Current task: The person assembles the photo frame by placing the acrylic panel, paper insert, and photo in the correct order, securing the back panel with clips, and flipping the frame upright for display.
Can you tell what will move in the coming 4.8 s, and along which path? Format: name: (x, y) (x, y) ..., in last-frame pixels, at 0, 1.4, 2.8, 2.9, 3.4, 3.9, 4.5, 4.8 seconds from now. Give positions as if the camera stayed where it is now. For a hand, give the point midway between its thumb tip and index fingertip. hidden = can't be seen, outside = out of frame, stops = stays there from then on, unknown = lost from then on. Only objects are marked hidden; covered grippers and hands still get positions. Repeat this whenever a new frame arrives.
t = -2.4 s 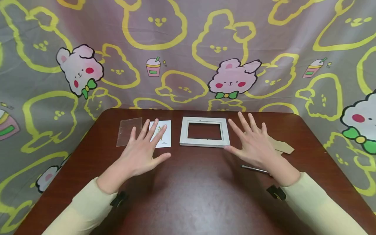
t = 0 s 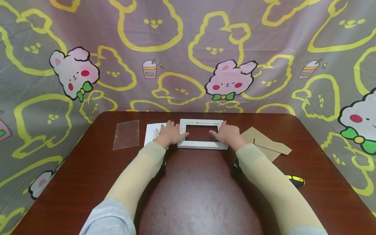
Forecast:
white picture frame: (203, 134) (205, 123) (201, 139) (201, 139) (201, 138) (198, 132) (202, 134) (202, 136)
left hand: (182, 129) (183, 123) (187, 129) (186, 129) (186, 130) (182, 130) (184, 134) (184, 136)
right hand: (218, 127) (225, 121) (215, 121) (215, 121) (213, 119) (224, 113) (217, 125) (216, 128)

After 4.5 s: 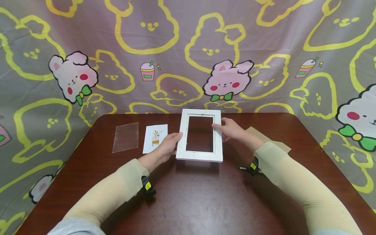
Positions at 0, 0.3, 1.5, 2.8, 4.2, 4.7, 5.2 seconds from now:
white picture frame: (200, 134) (200, 137) (200, 154) stops
left hand: (183, 135) (183, 137) (186, 156) (186, 154) (184, 152) stops
right hand: (215, 126) (214, 128) (213, 143) stops

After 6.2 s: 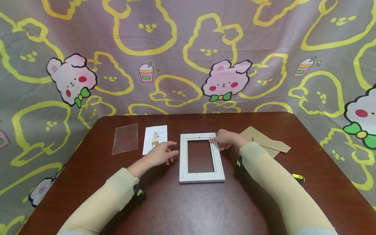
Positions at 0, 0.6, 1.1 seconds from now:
left hand: (177, 148) (123, 133) (122, 137)

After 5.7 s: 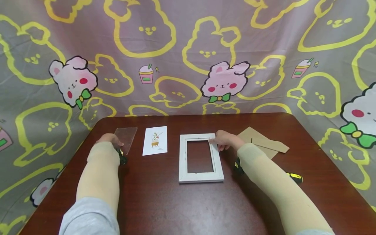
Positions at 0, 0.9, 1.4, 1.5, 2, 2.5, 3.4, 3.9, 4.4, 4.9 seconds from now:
clear acrylic panel: hidden (123, 140) (121, 145) (121, 145) (123, 145) (125, 146) stops

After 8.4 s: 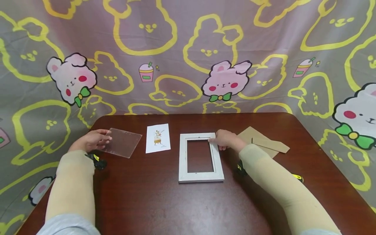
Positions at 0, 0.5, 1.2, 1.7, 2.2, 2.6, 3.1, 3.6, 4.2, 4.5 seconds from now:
clear acrylic panel: (122, 142) (129, 134) (163, 136) (181, 138) (184, 138) (186, 136) (203, 136) (205, 148) (201, 155) (200, 156)
left hand: (111, 135) (125, 122) (163, 117) (179, 120) (182, 119) (179, 113) (175, 131) (183, 149) stops
right hand: (214, 144) (214, 135) (195, 125) (190, 132) (192, 134) (196, 132) (213, 134) (215, 146) (212, 149) (210, 150)

